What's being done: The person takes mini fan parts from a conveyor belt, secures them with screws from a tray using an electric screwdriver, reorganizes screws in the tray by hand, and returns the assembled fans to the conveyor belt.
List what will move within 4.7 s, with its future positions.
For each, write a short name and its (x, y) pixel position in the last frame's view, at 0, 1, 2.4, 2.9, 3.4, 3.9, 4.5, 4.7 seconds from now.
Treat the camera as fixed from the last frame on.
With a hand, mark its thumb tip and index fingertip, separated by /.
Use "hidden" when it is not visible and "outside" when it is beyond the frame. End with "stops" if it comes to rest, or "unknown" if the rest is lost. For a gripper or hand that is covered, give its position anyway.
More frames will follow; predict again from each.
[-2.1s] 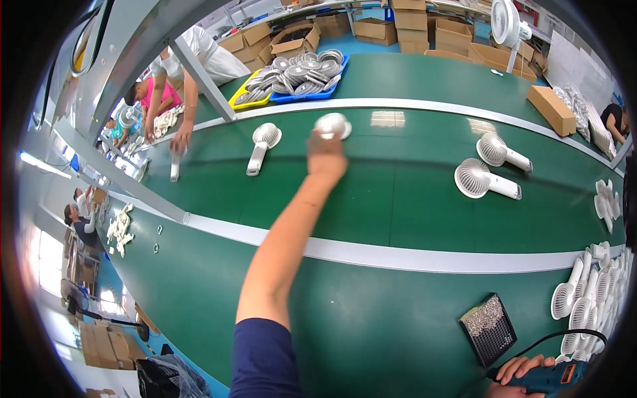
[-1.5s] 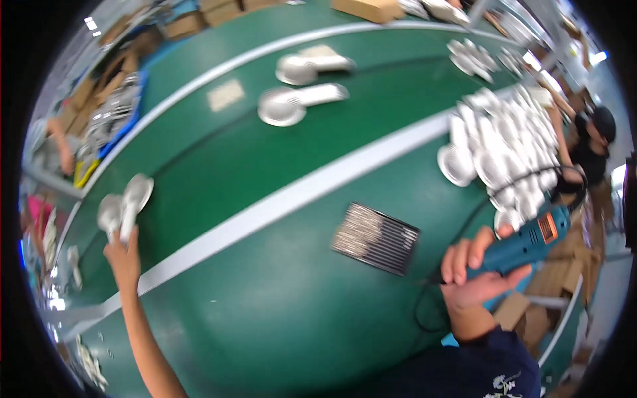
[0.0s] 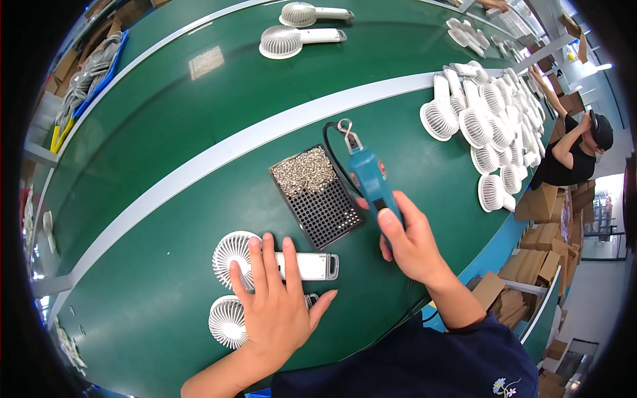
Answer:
teal electric screwdriver: (374, 189) (454, 230) (412, 280) (399, 282) (442, 230) (434, 221) (434, 231) (455, 250)
white mini fan: (249, 318) (313, 302) (325, 309) stops
left hand: (329, 291)/(282, 246) (330, 312)/(303, 257) stops
right hand: (377, 209)/(369, 205) (491, 286)/(439, 192) (445, 338)/(399, 263) (424, 340)/(372, 260) (491, 283)/(415, 194) (486, 275)/(403, 190) (476, 296)/(400, 200) (498, 304)/(448, 217)

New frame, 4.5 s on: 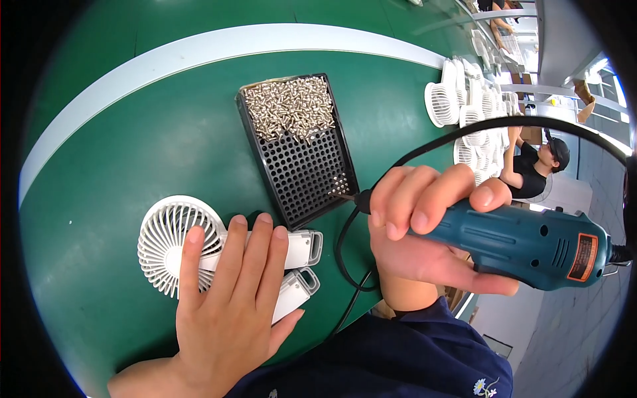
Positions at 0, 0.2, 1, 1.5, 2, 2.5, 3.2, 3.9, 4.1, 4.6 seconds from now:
teal electric screwdriver: (498, 237) (518, 263) (457, 353) (511, 258) (495, 208) (496, 227) (469, 344) (498, 298) (498, 213) (495, 194)
left hand: (295, 311)/(267, 236) (295, 313)/(269, 236) (282, 310)/(271, 233) (293, 311)/(270, 233) stops
right hand: (509, 307)/(492, 195) (539, 317)/(544, 233) (439, 389)/(440, 341) (533, 314)/(538, 226) (523, 271)/(501, 169) (512, 292)/(497, 191) (486, 385)/(454, 341) (537, 338)/(519, 291) (527, 270)/(527, 173) (520, 256)/(506, 149)

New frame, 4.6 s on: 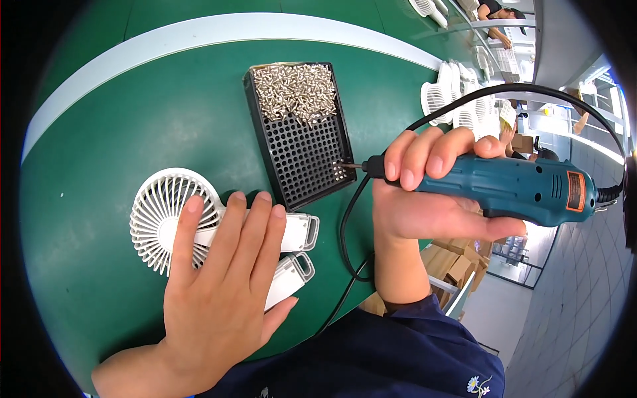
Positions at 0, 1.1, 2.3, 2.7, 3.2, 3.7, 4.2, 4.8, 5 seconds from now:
teal electric screwdriver: (488, 184) (497, 205) (463, 354) (469, 350) (470, 348) (478, 324) (490, 349) (488, 307) (476, 286)
white mini fan: (217, 226) (217, 231) (208, 233) (207, 236) (208, 242) (213, 239) (226, 246) stops
white mini fan: (282, 282) (279, 281) (288, 281) (286, 278) (286, 277) (286, 277) (305, 282) stops
left hand: (284, 298)/(266, 217) (285, 297)/(267, 216) (286, 300)/(274, 216) (291, 297)/(274, 214) (289, 292)/(275, 212) (290, 295)/(269, 211) (288, 308)/(283, 303) (304, 311)/(295, 312) (311, 311)/(311, 285)
right hand: (513, 246)/(498, 139) (515, 271)/(513, 166) (454, 380)/(444, 349) outside/(439, 330) (485, 392)/(443, 332) (494, 371)/(444, 306) (505, 385)/(476, 332) (510, 334)/(496, 297) (503, 309)/(484, 271)

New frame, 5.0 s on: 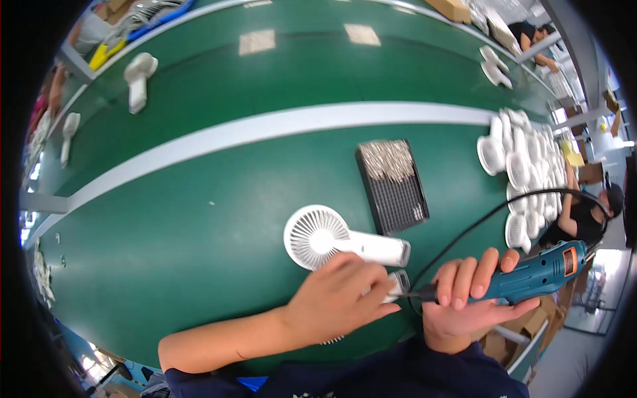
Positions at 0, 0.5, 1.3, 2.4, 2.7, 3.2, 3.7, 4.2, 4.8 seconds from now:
teal electric screwdriver: (508, 282) (499, 346) (518, 314) (446, 233) (414, 248) (544, 265) (522, 201) (545, 207) (505, 134)
white mini fan: (338, 242) (332, 238) (327, 235) (315, 23) stops
white mini fan: (383, 291) (369, 288) (363, 287) (275, 40) stops
white mini fan: (139, 79) (139, 79) (139, 79) (115, 93) (90, 128) (191, 212) (330, 233) (308, 225) (284, 252)
white mini fan: (69, 136) (69, 136) (69, 136) (69, 136) (74, 136) (157, 190) (288, 283) (292, 281) (298, 295)
left hand: (384, 308)/(387, 282) (365, 307)/(362, 273) (363, 304)/(351, 277) (122, 98)/(107, 109) (93, 141)/(80, 144) (196, 249)/(170, 223) (286, 319)/(291, 248) (326, 295)/(319, 229) (318, 310)/(292, 244)
right hand: (538, 306)/(508, 264) (497, 386)/(484, 329) (527, 351)/(510, 297) (462, 269)/(399, 246) (433, 270)/(365, 255) (560, 265)/(553, 254) (546, 200)/(527, 184) (565, 252)/(538, 175) (544, 161)/(491, 108)

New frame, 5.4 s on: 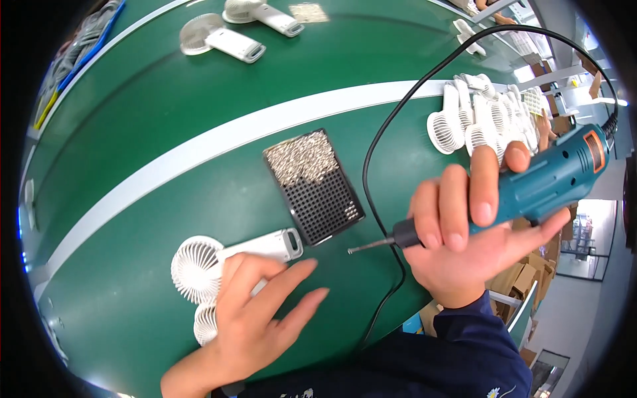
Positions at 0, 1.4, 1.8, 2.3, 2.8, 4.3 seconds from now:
teal electric screwdriver: (518, 194) (492, 257) (462, 272) (404, 241) (454, 225) (440, 280)
left hand: (312, 297)/(309, 265) (325, 303)/(327, 296) (272, 269)/(267, 242) (269, 265)/(269, 246) (269, 267)/(269, 249) (278, 294)/(267, 258)
right hand: (569, 211)/(520, 152) (530, 283)/(445, 264) (505, 332)/(427, 247) (470, 312)/(353, 209) (522, 279)/(425, 187) (474, 366)/(434, 266)

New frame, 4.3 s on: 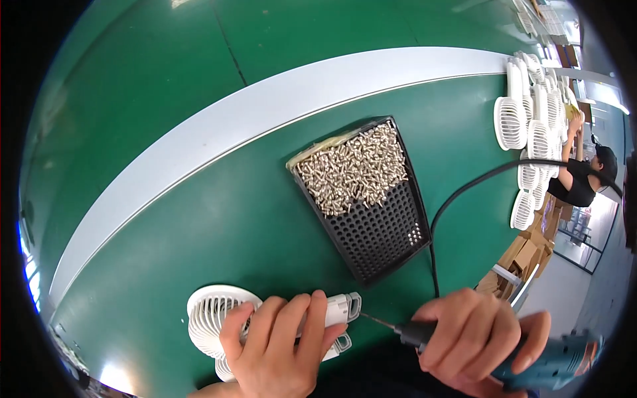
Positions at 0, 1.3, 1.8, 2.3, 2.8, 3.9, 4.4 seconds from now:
teal electric screwdriver: (518, 356) (399, 348) (390, 355) (386, 354) (542, 314) (559, 281) (551, 349)
left hand: (329, 328)/(317, 299) (337, 326)/(328, 324) (337, 331)/(320, 327) (336, 330)/(321, 327) (325, 328)/(327, 306) (312, 318)/(307, 287) (313, 318)/(313, 285)
right hand: outside/(528, 370) outside outside outside (553, 356)/(553, 293) (544, 341)/(566, 258) outside/(579, 341)

